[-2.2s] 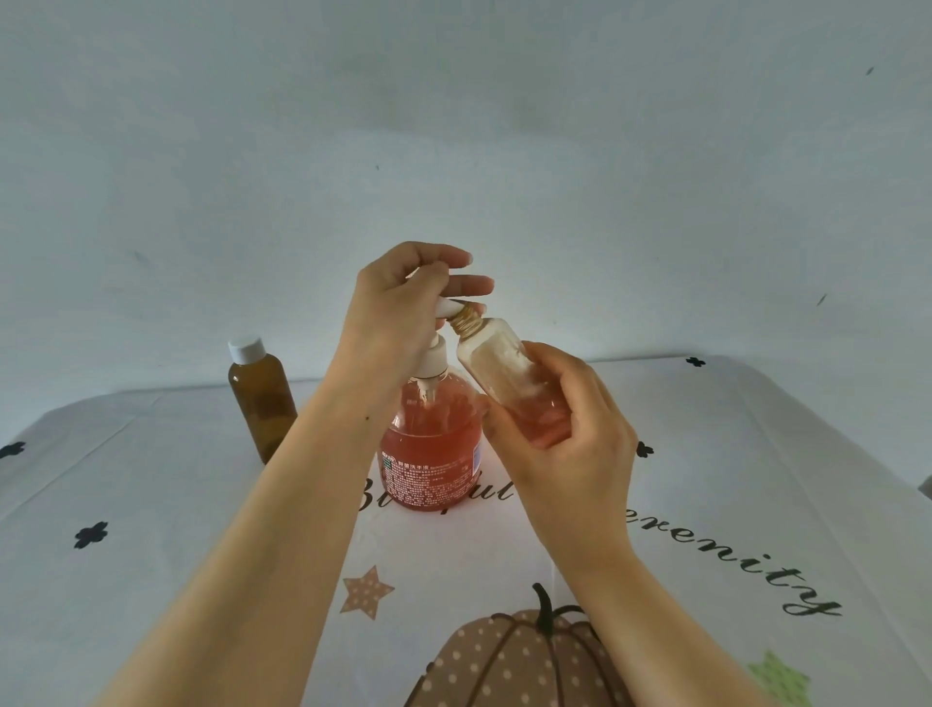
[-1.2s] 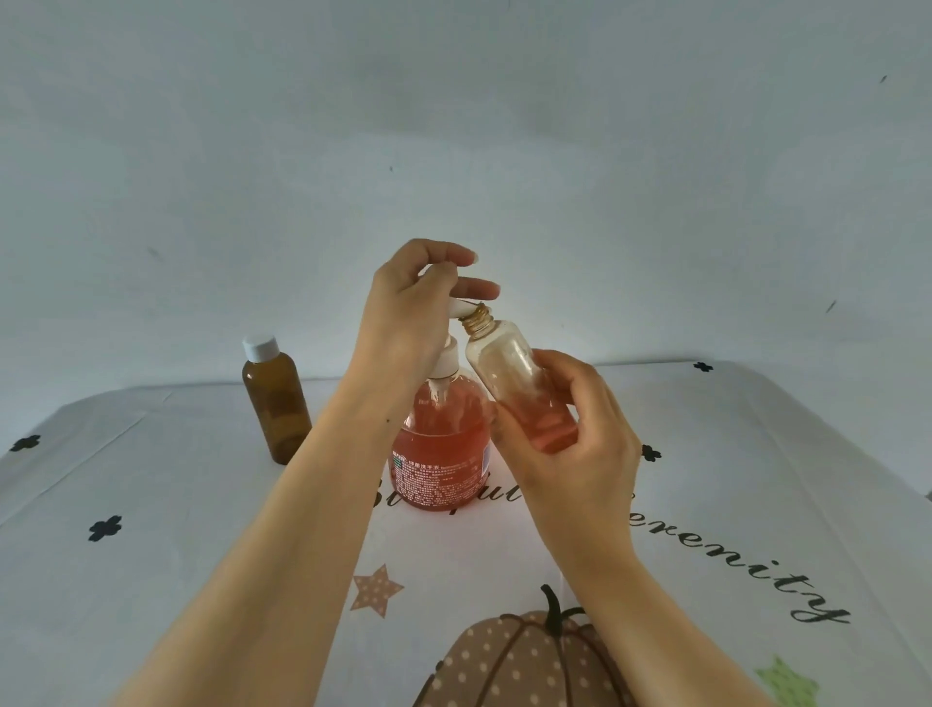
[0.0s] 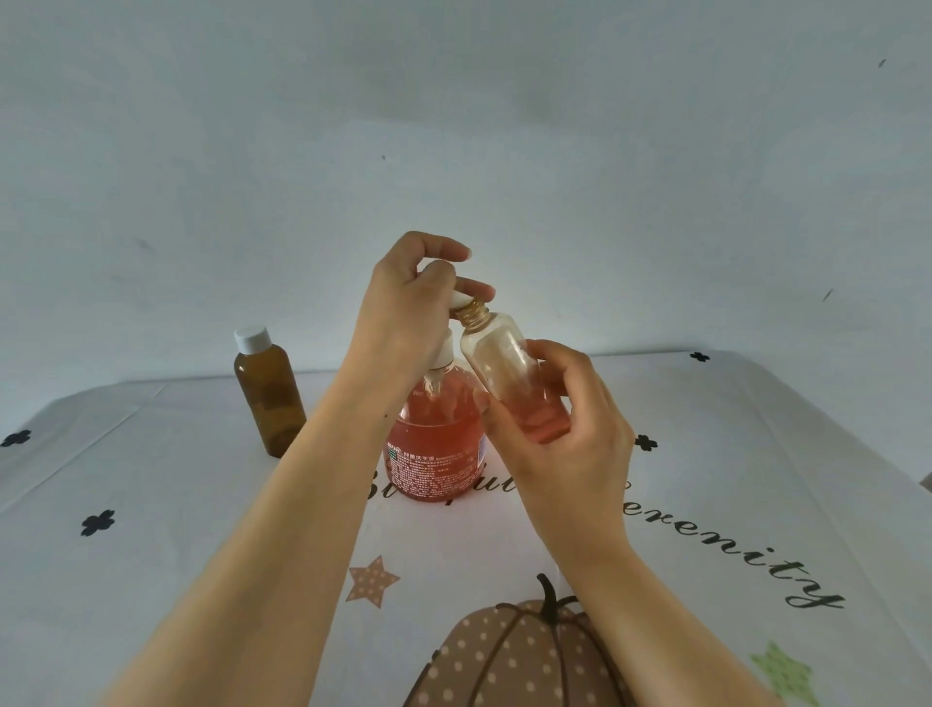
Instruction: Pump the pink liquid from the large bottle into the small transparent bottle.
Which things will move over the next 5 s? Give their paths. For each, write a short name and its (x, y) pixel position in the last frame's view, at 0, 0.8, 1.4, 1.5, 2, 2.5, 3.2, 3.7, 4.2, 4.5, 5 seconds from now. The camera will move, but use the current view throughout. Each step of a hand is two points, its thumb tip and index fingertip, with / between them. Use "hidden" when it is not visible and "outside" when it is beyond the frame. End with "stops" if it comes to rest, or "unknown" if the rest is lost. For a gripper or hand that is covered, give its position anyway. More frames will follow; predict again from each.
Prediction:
left hand: (438, 284)/(472, 258) (434, 272)/(472, 262) (443, 297)/(487, 308) (440, 295)/(480, 311) (434, 284)/(476, 283) (438, 298)/(487, 310) (428, 266)/(468, 250) (441, 299)/(489, 258) (448, 254)/(479, 256) (443, 288)/(489, 257) (443, 302)/(497, 300)
right hand: (479, 389)/(521, 347) (476, 384)/(523, 345) (480, 395)/(522, 358) (476, 399)/(519, 361) (475, 391)/(520, 350) (478, 407)/(519, 367) (477, 388)/(522, 347) (478, 405)/(512, 361) (473, 394)/(523, 345) (474, 397)/(518, 355) (478, 402)/(515, 367)

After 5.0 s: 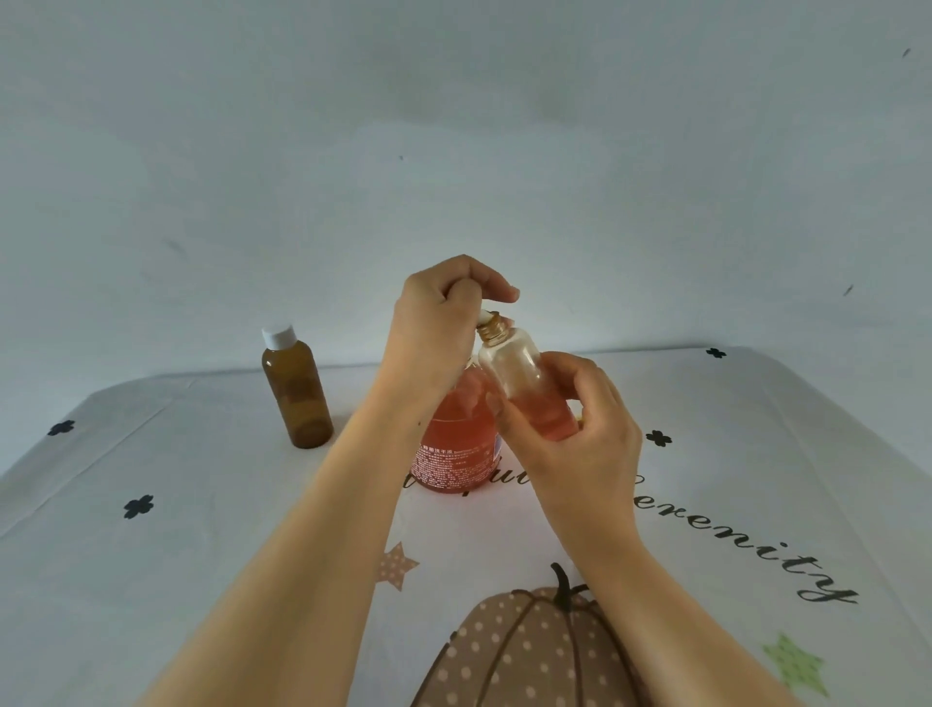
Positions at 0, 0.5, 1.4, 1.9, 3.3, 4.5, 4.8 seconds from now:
left hand: (458, 299)/(511, 297) (452, 272)/(482, 271) (449, 295)/(452, 295) (447, 320)/(449, 286) (432, 323)/(442, 278) (441, 277)/(447, 288) (450, 271)/(449, 298)

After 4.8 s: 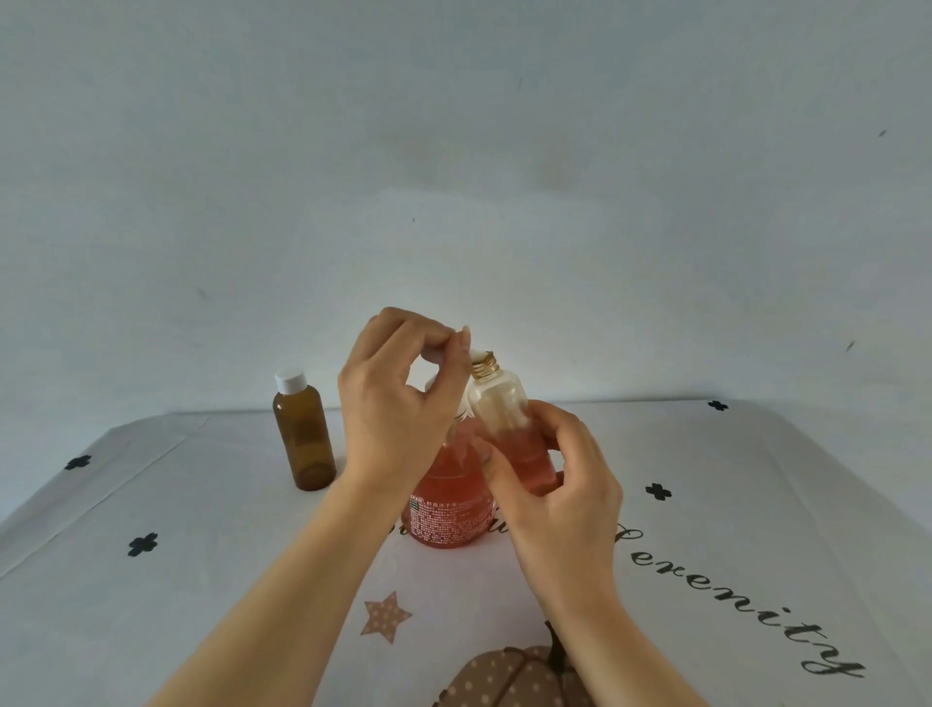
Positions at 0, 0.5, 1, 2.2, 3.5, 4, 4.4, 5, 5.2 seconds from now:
left hand: (454, 327)/(452, 351) (448, 351)/(452, 367) (453, 338)/(452, 343) (434, 368)/(446, 331) (452, 346)/(458, 341) (449, 343)/(458, 331) (447, 344)/(456, 335) (440, 348)/(462, 337) (436, 346)/(457, 334)

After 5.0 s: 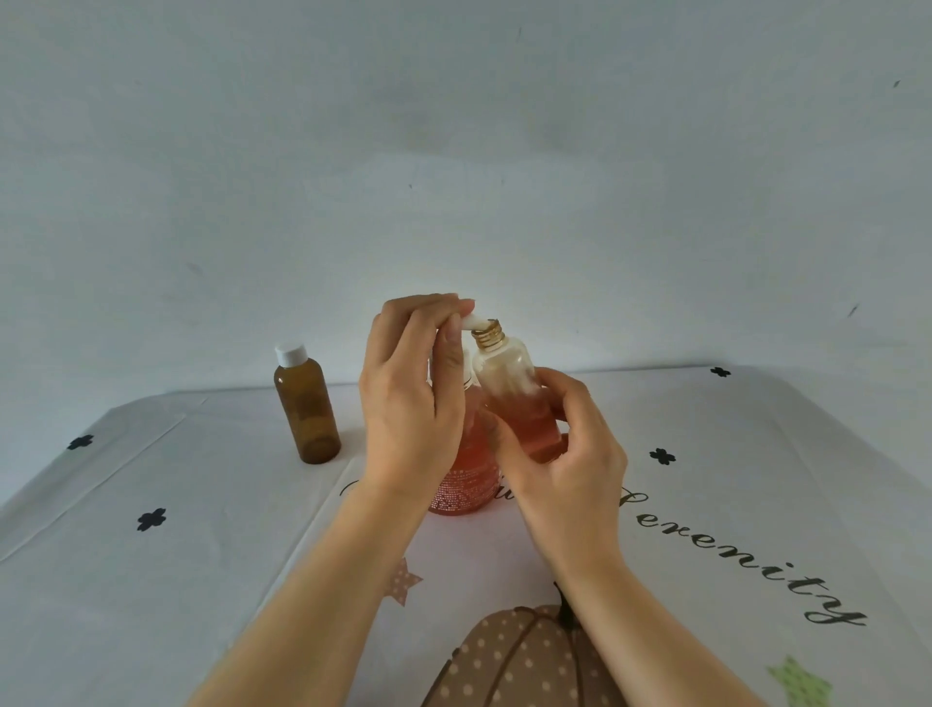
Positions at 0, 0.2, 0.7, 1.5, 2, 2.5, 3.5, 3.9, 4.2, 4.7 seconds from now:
left hand: (442, 315)/(464, 304) (438, 313)/(459, 301) (434, 321)/(455, 309) (437, 322)/(456, 298) (442, 323)/(455, 301) (430, 349)/(464, 319) (435, 329)/(460, 302) (424, 338)/(464, 324) (424, 338)/(465, 313) (424, 335)/(455, 306)

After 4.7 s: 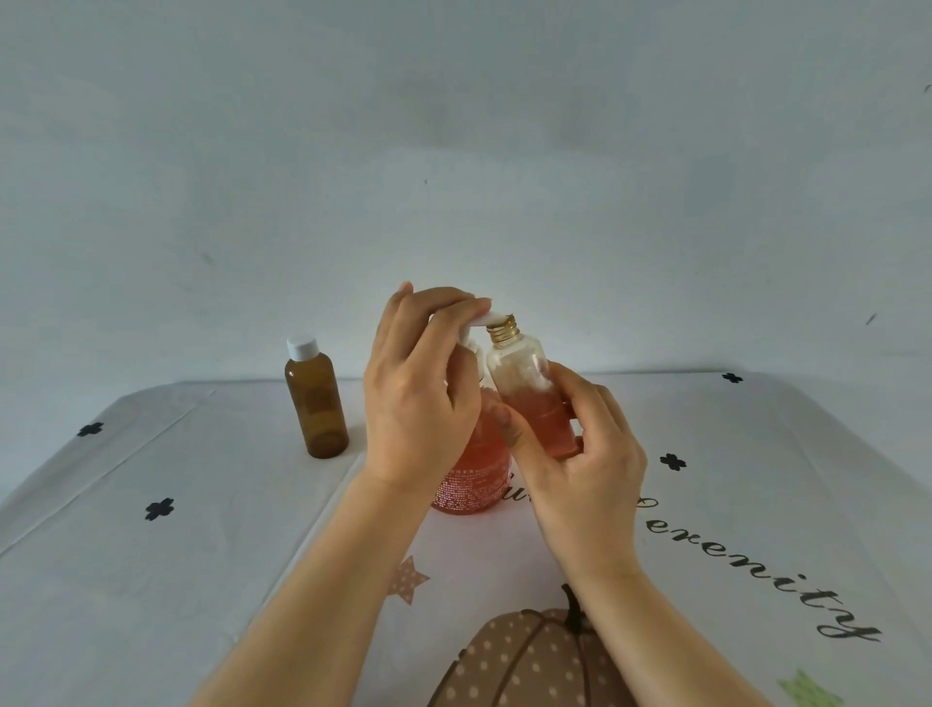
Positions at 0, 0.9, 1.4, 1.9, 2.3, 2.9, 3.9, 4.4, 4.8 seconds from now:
left hand: (439, 332)/(471, 304) (458, 302)/(486, 297) (466, 306)/(513, 287) (457, 328)/(508, 312) (450, 307)/(503, 292) (457, 321)/(508, 308) (463, 311)/(510, 279) (465, 325)/(520, 307) (462, 318)/(515, 302)

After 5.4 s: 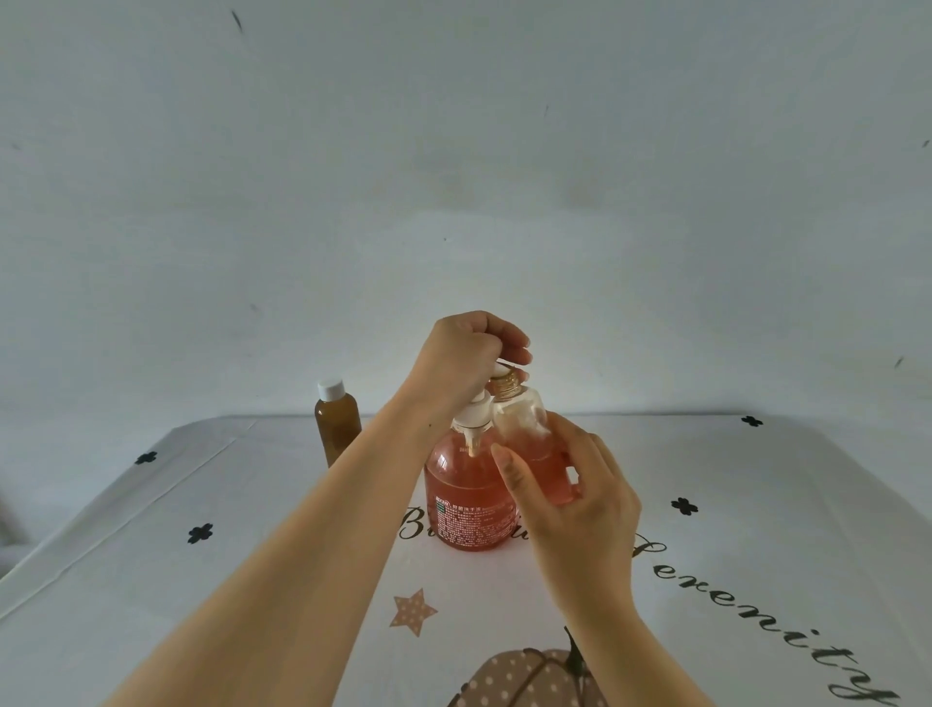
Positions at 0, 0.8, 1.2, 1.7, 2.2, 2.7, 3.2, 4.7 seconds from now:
left hand: (478, 366)/(523, 352) (481, 383)/(525, 376) (484, 356)/(512, 348) (489, 354)/(509, 357) (485, 362)/(522, 350) (486, 366)/(522, 369) (486, 357)/(517, 359) (481, 356)/(519, 352)
right hand: (504, 445)/(533, 412) (506, 457)/(536, 422) (501, 452)/(540, 411) (501, 462)/(537, 435) (508, 467)/(538, 430) (507, 460)/(539, 423) (506, 448)/(538, 416) (504, 445)/(540, 412)

